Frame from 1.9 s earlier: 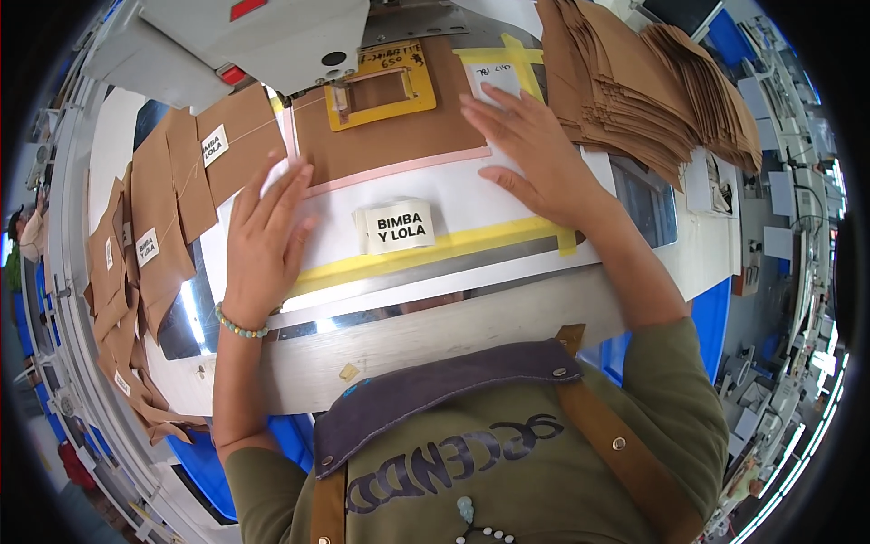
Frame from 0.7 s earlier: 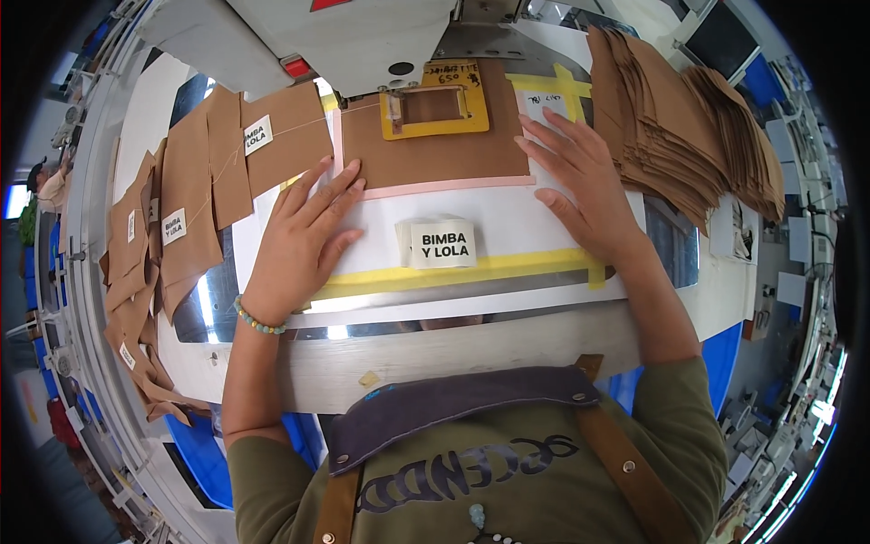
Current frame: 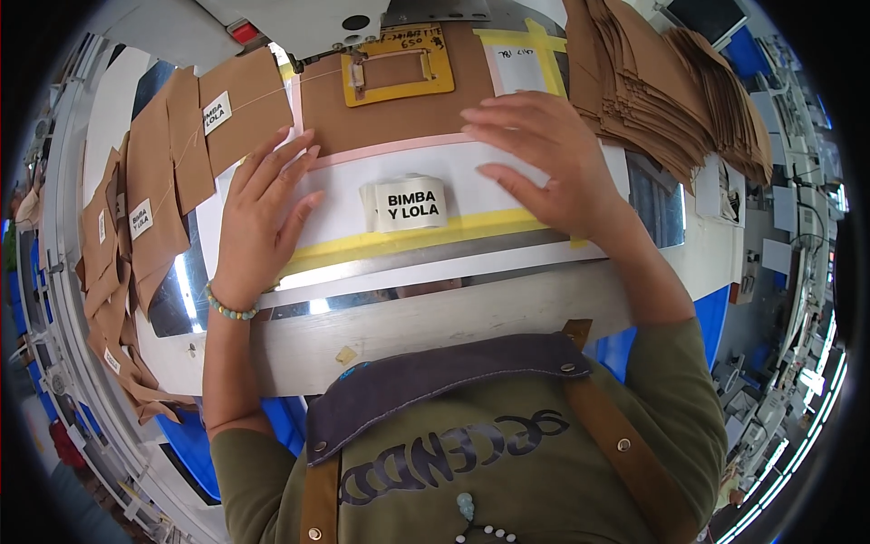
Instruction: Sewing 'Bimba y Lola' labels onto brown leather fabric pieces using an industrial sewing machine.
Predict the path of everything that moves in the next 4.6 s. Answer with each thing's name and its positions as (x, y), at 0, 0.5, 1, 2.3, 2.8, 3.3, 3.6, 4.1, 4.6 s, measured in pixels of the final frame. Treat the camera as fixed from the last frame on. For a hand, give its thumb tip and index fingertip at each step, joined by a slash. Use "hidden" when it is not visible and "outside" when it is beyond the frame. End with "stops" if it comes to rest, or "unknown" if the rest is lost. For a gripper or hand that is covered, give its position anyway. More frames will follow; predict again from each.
brown leather piece: (394, 106) (394, 106) (394, 106) (394, 106) (394, 106) (391, 103) (392, 104) (390, 98) (391, 75)
white Bimba y Lola label: (411, 203) (415, 184) (380, 134) (393, 73) (391, 73) (389, 73) (388, 73) (384, 67) (385, 49)
left hand: (310, 195)/(315, 148) (363, 222)/(372, 166) (362, 137)/(376, 112) (362, 130)/(371, 80) (366, 132)/(366, 92) (334, 121)/(343, 79) (333, 123)/(342, 83) (331, 124)/(337, 83) (313, 124)/(317, 84)
right hand: (482, 175)/(473, 132) (439, 216)/(433, 160) (415, 156)/(386, 96) (438, 93)/(415, 74) (437, 97)/(408, 75) (424, 96)/(386, 83) (424, 95)/(385, 84) (419, 91)/(385, 80) (417, 75)/(385, 60)

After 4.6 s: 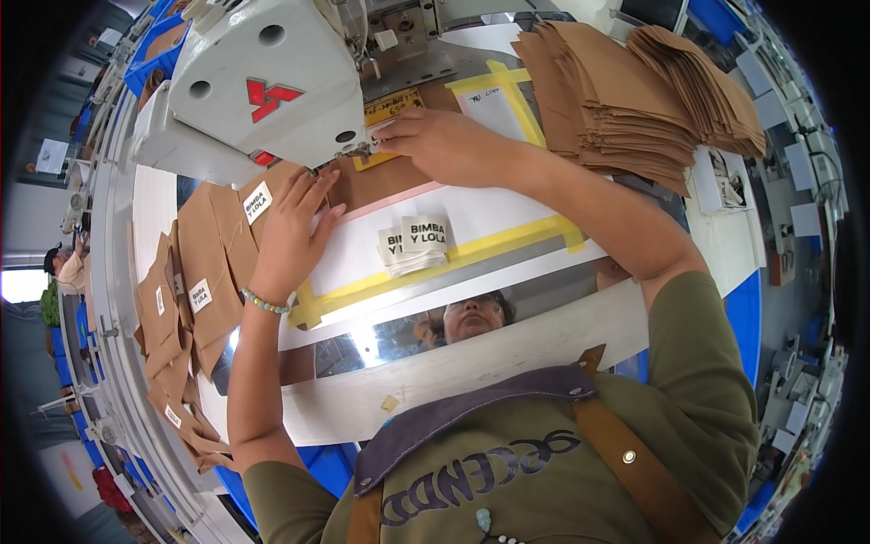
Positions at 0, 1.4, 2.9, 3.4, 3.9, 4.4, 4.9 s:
brown leather piece: (387, 166) (376, 185) (359, 181) (401, 184) (398, 174) (275, 214) (282, 204)
white Bimba y Lola label: (382, 137) (357, 171) (350, 154) (350, 154) (390, 153) (270, 216) (268, 206)
white Bimba y Lola label: (427, 234) (427, 234) (379, 212) (424, 251) stops
brown leather piece with label: (266, 194) (266, 194) (266, 194) (266, 194) (266, 194) (199, 248) (215, 242)
pile of labeled brown leather pieces: (194, 298) (194, 298) (194, 298) (194, 298) (194, 298) (194, 298) (152, 344)
left hand: (337, 212)/(333, 177) (355, 210)/(365, 176) (319, 217)/(306, 173) (345, 208)/(341, 181) (343, 198)/(331, 178) (240, 260)/(238, 255) (242, 225)/(219, 205)
right hand: (414, 155)/(385, 146) (490, 92)/(470, 85) (415, 229)/(382, 201) (459, 293)/(439, 278) (471, 158)/(456, 148) (613, 98)/(601, 78) (633, 94)/(630, 85)

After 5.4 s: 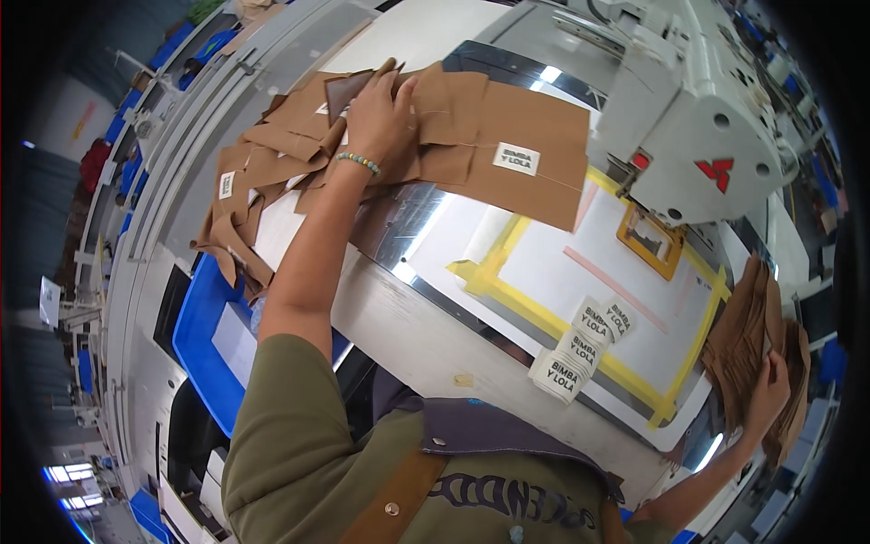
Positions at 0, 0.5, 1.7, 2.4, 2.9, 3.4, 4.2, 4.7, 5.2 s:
brown leather piece: hidden hidden (682, 261) (622, 243) (636, 251) (634, 250) (634, 260) (644, 273) (644, 273)
white Bimba y Lola label: (618, 320) (618, 320) (618, 320) (618, 320) (618, 320) (618, 320) (618, 320) (641, 282) (640, 235)
brown leather piece with label: (446, 125) (393, 113) (397, 125) stops
pile of labeled brown leather pieces: (313, 136) (279, 189) (308, 178) stops
left hand: (415, 87)/(389, 73) (312, 153)/(289, 165) (546, 225)/(568, 205) (551, 276)/(588, 244) (538, 263)/(572, 236) (533, 258)/(578, 238) (535, 255)/(569, 236) (540, 257)/(573, 235) (588, 274)/(628, 240)
right hand: (770, 359)/(773, 351) (769, 357)/(773, 348) (627, 288)/(626, 278) (642, 330)/(660, 286) (641, 343)/(661, 303) (641, 346)/(658, 306) (637, 344)/(655, 314) (639, 309)/(649, 297) (641, 263)/(646, 248)

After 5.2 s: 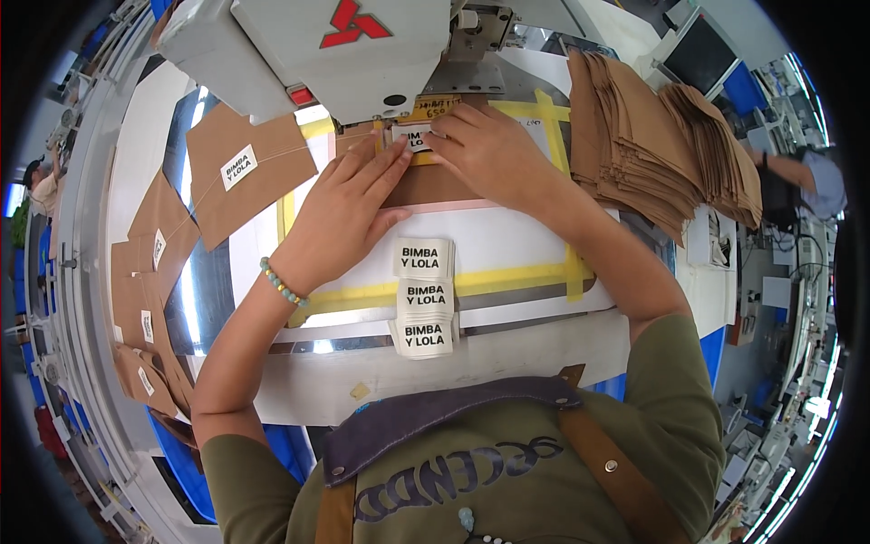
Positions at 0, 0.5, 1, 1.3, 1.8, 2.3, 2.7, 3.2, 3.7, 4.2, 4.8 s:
left hand: (396, 213)/(407, 154) (393, 191)/(400, 144) (407, 187)/(421, 139) (410, 188)/(422, 138) (421, 192)/(429, 142) (414, 194)/(426, 139) (409, 188)/(415, 142) (396, 178)/(398, 146) (391, 180)/(399, 140) (367, 187)/(368, 142) (364, 186)/(367, 144)
right hand: (443, 160)/(437, 143) (450, 169)/(445, 142) (463, 155)/(461, 141) (454, 168)/(449, 147) (461, 163)/(454, 142) (459, 163)/(454, 140) (453, 170)/(442, 147) (450, 168)/(442, 149) (440, 167)/(440, 144) (425, 177)/(409, 152) (423, 176)/(407, 151)

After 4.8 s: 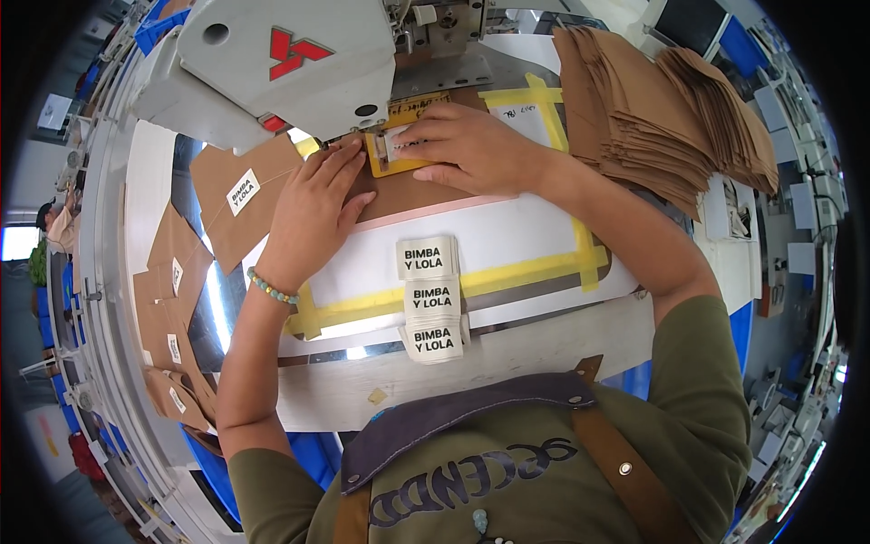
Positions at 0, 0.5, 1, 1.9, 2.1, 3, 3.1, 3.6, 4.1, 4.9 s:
brown leather piece: (404, 181) (401, 174) (396, 157) (411, 166) stops
white Bimba y Lola label: (405, 143) (403, 135) (403, 121) (386, 141) (393, 140) (380, 140) stops
left hand: (364, 196)/(360, 154) (358, 199)/(358, 154) (321, 206)/(323, 163) (380, 187)/(391, 147) (386, 183)/(399, 149) (389, 176)/(402, 141) (389, 177)/(403, 142) (383, 181)/(390, 155) (392, 187)/(398, 151) (389, 191)/(401, 148)
right hand: (420, 179)/(401, 156) (415, 168)/(401, 150) (416, 154)/(397, 134) (510, 96)/(499, 87) (514, 97)/(502, 89) (435, 166)/(432, 151) (435, 163)/(433, 149) (433, 170)/(416, 145) (434, 157)/(422, 139) (447, 160)/(435, 145)

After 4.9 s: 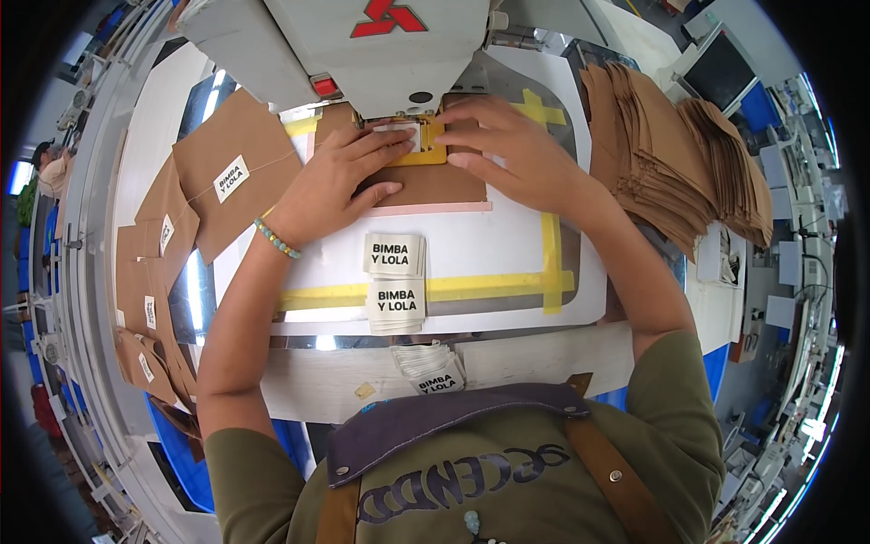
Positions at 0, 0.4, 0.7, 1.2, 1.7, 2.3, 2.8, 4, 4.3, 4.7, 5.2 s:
brown leather piece: (415, 169) (416, 167) (416, 167) (414, 159) (412, 146) (407, 153) (416, 154) (281, 196) stops
white Bimba y Lola label: (396, 137) (399, 138) (399, 141) (401, 132) (406, 126) (406, 126) (418, 144) (271, 180) stops
stack of white labels: (431, 370) (431, 370) (431, 370) (431, 370) (431, 370) (431, 370) (431, 370) (431, 370) (431, 370) (421, 381) (408, 360)
stack of white labels: (396, 303) (396, 303) (396, 303) (396, 303) (396, 303) (396, 303) (396, 303) (396, 303) (396, 303) (396, 327) (381, 315)
left hand: (389, 187)/(409, 145) (391, 183)/(408, 146) (389, 184)/(406, 147) (388, 176)/(401, 140) (358, 161)/(360, 127) (333, 195)/(336, 144) (340, 190)/(350, 180) unknown
right hand: (455, 166)/(444, 149) (520, 142)/(506, 130) (524, 136)/(515, 129) (524, 136)/(517, 128) (519, 140)/(513, 132) (491, 170)/(485, 156) (485, 206)/(492, 186) (538, 246)/(536, 227) (470, 363)/(453, 331) (445, 395)/(428, 369) (443, 388)/(423, 372)

